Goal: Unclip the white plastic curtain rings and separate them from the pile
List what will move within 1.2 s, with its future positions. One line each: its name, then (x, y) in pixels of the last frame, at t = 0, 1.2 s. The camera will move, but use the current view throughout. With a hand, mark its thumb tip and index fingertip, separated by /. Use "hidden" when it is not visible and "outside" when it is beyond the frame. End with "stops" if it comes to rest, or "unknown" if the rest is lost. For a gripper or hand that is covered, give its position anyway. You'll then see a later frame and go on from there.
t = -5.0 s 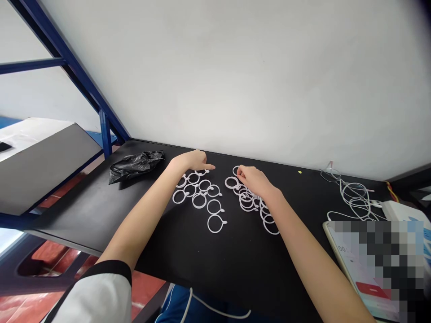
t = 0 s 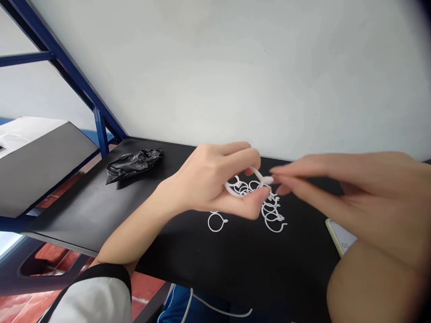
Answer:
white plastic curtain ring: (244, 182) (212, 177)
left hand: (267, 190)/(248, 183) (226, 181)/(218, 168)

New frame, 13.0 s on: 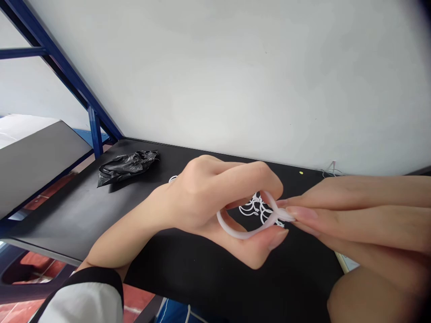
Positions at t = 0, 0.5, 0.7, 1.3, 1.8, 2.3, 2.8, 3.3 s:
white plastic curtain ring: (247, 214) (247, 213) (248, 214) (230, 161) (205, 181) (206, 182) hidden hidden
white plastic curtain ring: hidden hidden hidden (239, 192) (239, 192) (242, 189) (250, 181) (276, 193)
left hand: (267, 220)/(268, 211) (266, 218)/(268, 210) (267, 218)/(268, 209) (235, 161)/(225, 167) (215, 181)/(208, 179) (218, 183)/(209, 181) (238, 182)/(234, 165) (282, 221)/(267, 186)

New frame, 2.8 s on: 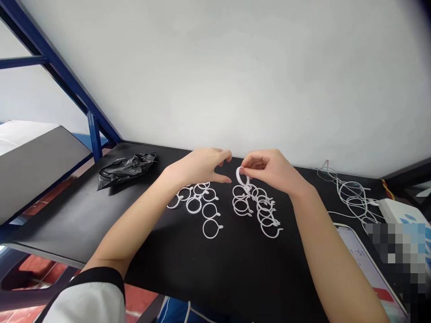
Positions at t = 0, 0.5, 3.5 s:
white plastic curtain ring: (242, 179) (259, 185) (232, 202)
left hand: (233, 180)/(229, 165) (267, 211)/(256, 181) (264, 222)/(237, 193)
right hand: (239, 171)/(243, 174) (251, 169)/(263, 181) unknown

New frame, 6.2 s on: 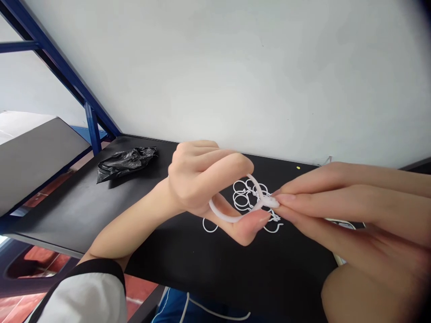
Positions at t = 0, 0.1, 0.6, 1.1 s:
white plastic curtain ring: (236, 197) (237, 193) (218, 174) (211, 185)
left hand: (273, 196)/(238, 179) (274, 192)/(240, 177) (225, 182)/(214, 172) (217, 196)/(214, 182)
right hand: (283, 216)/(276, 219) (282, 209)/(274, 214) (245, 178)/(244, 174) (243, 189)/(239, 187)

